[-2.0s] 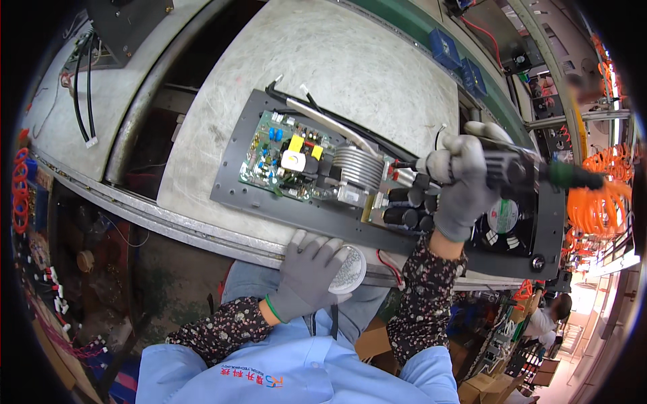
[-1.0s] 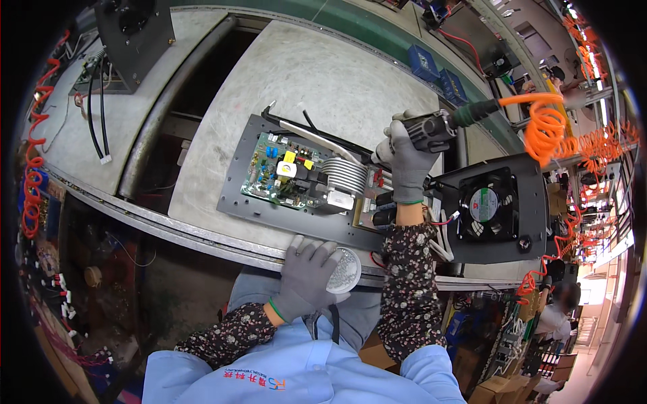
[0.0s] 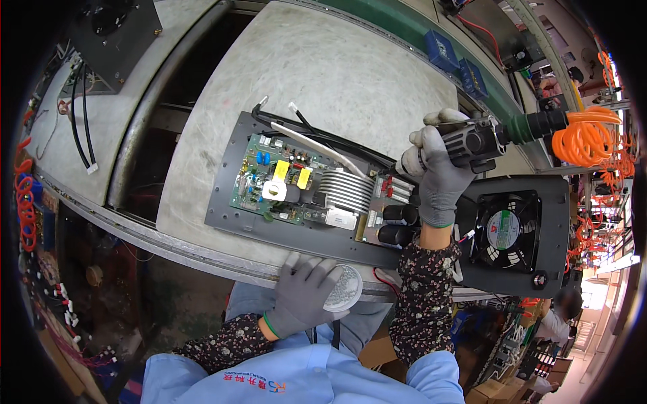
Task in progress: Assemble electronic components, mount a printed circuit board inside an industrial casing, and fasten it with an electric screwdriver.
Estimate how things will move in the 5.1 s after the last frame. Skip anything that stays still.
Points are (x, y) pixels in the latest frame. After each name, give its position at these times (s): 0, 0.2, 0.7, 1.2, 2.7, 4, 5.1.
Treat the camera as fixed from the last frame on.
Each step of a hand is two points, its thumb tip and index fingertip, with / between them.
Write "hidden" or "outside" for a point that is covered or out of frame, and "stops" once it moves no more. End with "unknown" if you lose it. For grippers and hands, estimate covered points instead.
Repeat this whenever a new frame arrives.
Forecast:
power screwdriver with green collar and orange coiled hose: (467, 144) (466, 143) (465, 156) (451, 316) (429, 326) (491, 188) (534, 231)
small round dish of screws: (342, 288) (342, 287) (341, 287) (346, 282) (348, 284) (329, 291) (336, 279)
left hand: (343, 309)/(337, 271) (343, 309)/(337, 270) (342, 307)/(339, 269) (347, 303)/(344, 267) (349, 305)/(342, 268) (337, 310)/(324, 275) (341, 298)/(334, 262)
right hand: (427, 129)/(445, 111) (423, 130)/(443, 112) (429, 139)/(453, 120) (414, 306)/(446, 281) (378, 308)/(404, 295) (463, 164)/(482, 161) (504, 195)/(530, 187)

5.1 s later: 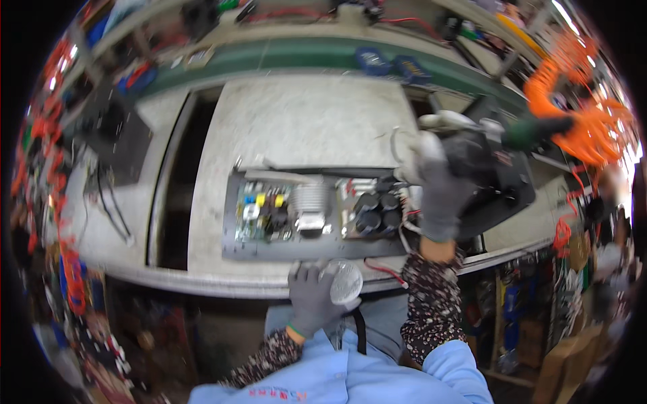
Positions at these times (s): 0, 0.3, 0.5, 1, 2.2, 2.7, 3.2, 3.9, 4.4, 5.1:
power screwdriver with green collar and orange coiled hose: (470, 154) (428, 263) (406, 271) (383, 263) (314, 199) (315, 199) (368, 267) (363, 260) (357, 269) (317, 113)
small round dish of screws: (343, 282) (344, 279) (330, 279) (334, 280) (340, 282) (339, 282) (338, 280) (339, 280) (338, 280) (340, 286)
left hand: (355, 299)/(335, 267) (354, 301)/(335, 267) (343, 300)/(322, 265) (343, 301)/(325, 266) (345, 303)/(330, 268) (345, 303)/(329, 268) (348, 301)/(328, 263) (347, 302)/(327, 264) (350, 302)/(329, 266) (351, 303)/(331, 273)
right hand: (419, 141)/(441, 121) (384, 259)/(404, 223) (368, 271)/(387, 237) (342, 263)/(356, 232) (282, 201)/(296, 173) (284, 201)/(297, 169) (338, 258)/(364, 228) (335, 256)/(350, 226) (335, 267)/(345, 239) (287, 129)/(294, 104)

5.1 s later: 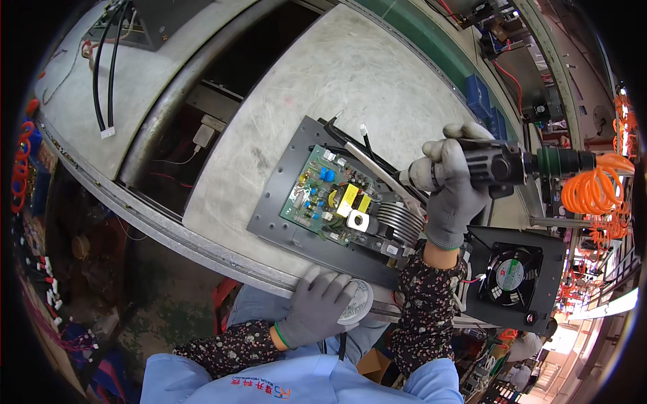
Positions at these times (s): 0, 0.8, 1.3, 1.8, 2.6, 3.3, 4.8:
power screwdriver with green collar and orange coiled hose: (490, 166) (472, 159) (472, 161) (463, 340) (441, 336) (442, 337) (489, 320)
right hand: (447, 145)/(466, 123) (430, 140)/(446, 121) (435, 145)/(453, 125) (432, 328)/(465, 305) (398, 312)/(426, 298) (401, 319)/(428, 302) (493, 321)/(514, 284)

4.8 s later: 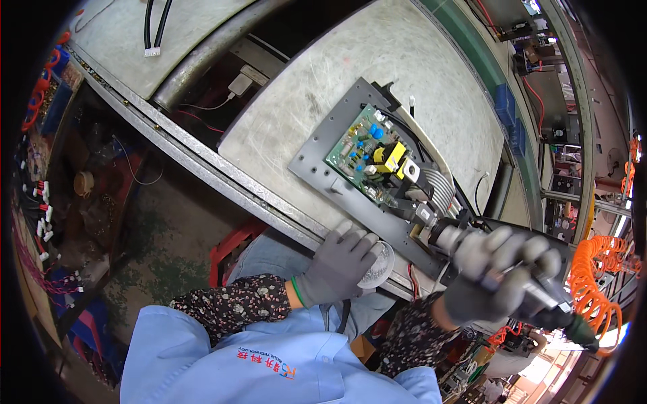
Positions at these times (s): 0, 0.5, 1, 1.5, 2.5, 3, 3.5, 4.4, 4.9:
power screwdriver with green collar and orange coiled hose: (518, 282) (479, 84) (477, 90) (544, 271) (462, 300) (454, 312) (492, 298) (453, 143) (461, 207)
left hand: (365, 288)/(374, 248) (370, 291)/(380, 252) (367, 290)/(381, 253) (367, 288)/(378, 249) (362, 284)/(375, 242) (362, 284)/(375, 242) (365, 285)/(376, 244) (365, 292)/(375, 251) (342, 273)/(349, 241)
right hand: (521, 283)/(540, 250) (443, 61)/(455, 45) (430, 66)/(441, 51) (552, 252)/(572, 236) (431, 281)/(459, 262) (415, 282)/(444, 271) (477, 275)/(509, 241) (385, 111)/(415, 85) (403, 200)/(440, 164)

